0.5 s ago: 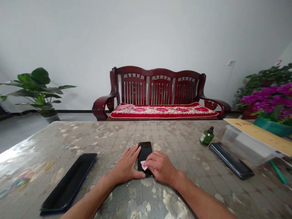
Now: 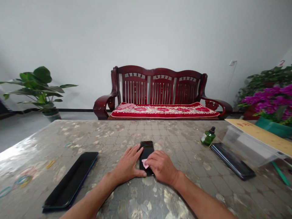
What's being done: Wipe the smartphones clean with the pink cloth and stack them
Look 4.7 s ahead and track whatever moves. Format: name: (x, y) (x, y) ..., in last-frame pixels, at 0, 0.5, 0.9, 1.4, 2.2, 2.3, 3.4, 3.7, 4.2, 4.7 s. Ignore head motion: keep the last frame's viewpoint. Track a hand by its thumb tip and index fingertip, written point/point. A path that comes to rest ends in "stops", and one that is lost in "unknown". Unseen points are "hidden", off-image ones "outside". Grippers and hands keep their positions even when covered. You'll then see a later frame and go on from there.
smartphone with rose-gold back: (147, 158) (147, 158) (147, 157) (146, 154) (148, 153) stops
small pink cloth: (146, 163) (147, 158) (147, 156) (144, 156) (147, 154) (147, 152) (148, 148) stops
left hand: (145, 176)/(143, 149) (146, 182)/(144, 149) (144, 177)/(145, 149) (144, 172)/(145, 149) (143, 169)/(146, 149) (143, 169)/(146, 148) (142, 168)/(146, 148) (142, 169)/(148, 153) stops
right hand: (149, 162)/(147, 164) (150, 158)/(147, 159) (149, 156)/(147, 158) (147, 155)/(145, 157) (150, 153)/(146, 155) (150, 152)/(147, 153) (152, 147)/(148, 149) stops

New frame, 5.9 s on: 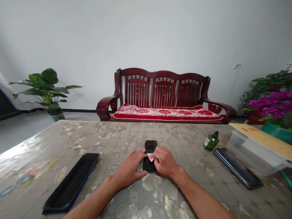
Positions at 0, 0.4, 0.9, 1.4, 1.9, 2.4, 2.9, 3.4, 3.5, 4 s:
small pink cloth: (151, 157) (151, 158) (149, 162) (149, 164) (150, 164) (150, 163) stops
right hand: (157, 158)/(152, 160) (156, 159)/(150, 161) (155, 162)/(150, 164) (154, 164)/(151, 166) (155, 163)/(151, 165) stops

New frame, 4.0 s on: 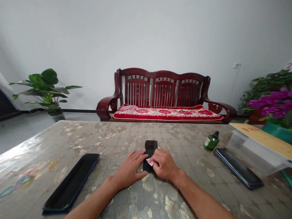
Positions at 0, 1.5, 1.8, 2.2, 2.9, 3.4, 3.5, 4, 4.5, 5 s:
small pink cloth: (150, 161) (151, 157) (150, 160) (151, 160) (151, 158) (151, 157) (152, 156) (152, 154) (152, 149) (150, 154)
right hand: (155, 161)/(151, 163) (155, 157)/(151, 159) (156, 160)/(150, 161) (156, 159)/(150, 161) (156, 157)/(151, 159) (155, 157)/(151, 159) (156, 156)/(152, 159) (156, 155)/(152, 157) (157, 150)/(151, 151) (156, 155)/(149, 153)

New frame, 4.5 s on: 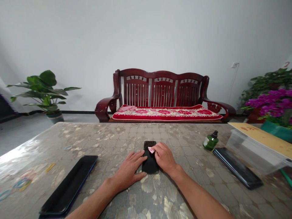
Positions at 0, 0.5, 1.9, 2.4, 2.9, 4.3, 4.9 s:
small pink cloth: (151, 150) (149, 155) (154, 148) (152, 149) (151, 150) (149, 159) (152, 152)
left hand: (142, 174)/(147, 159) (142, 174)/(149, 161) (145, 179)/(152, 170) stops
right hand: (156, 151)/(150, 152) (155, 156)/(148, 154) (159, 149)/(153, 150) (157, 149)/(151, 150) (155, 151)/(149, 151) (154, 158)/(150, 161) (158, 151)/(152, 153)

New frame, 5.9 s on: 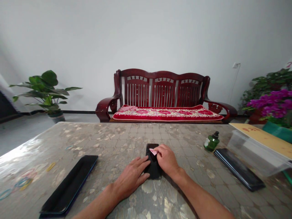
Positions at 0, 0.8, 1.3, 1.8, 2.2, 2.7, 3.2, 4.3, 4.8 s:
smartphone with rose-gold back: (153, 161) (149, 157) (148, 155) (148, 162) (152, 162) stops
left hand: (147, 176)/(152, 165) (145, 176)/(148, 153) (144, 173)/(147, 153) (144, 169)/(147, 155) (146, 180)/(151, 159) (147, 182)/(152, 162) (149, 183)/(152, 167) (150, 181)/(154, 172) (150, 181)/(154, 172)
right hand: (159, 153)/(152, 152) (153, 150)/(151, 148) (147, 155)/(146, 153) (151, 154)/(149, 152) (152, 153)/(150, 152) (151, 154)/(149, 154) (153, 153)/(149, 153) stops

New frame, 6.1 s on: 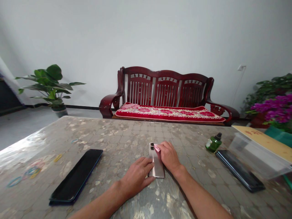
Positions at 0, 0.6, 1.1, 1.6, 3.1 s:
small pink cloth: (157, 148) (157, 144) (148, 147) (153, 148) (157, 151)
right hand: (158, 148)/(155, 147) (158, 144)/(155, 145) (149, 147)/(146, 149) (155, 148)/(152, 151) (162, 151)/(157, 154)

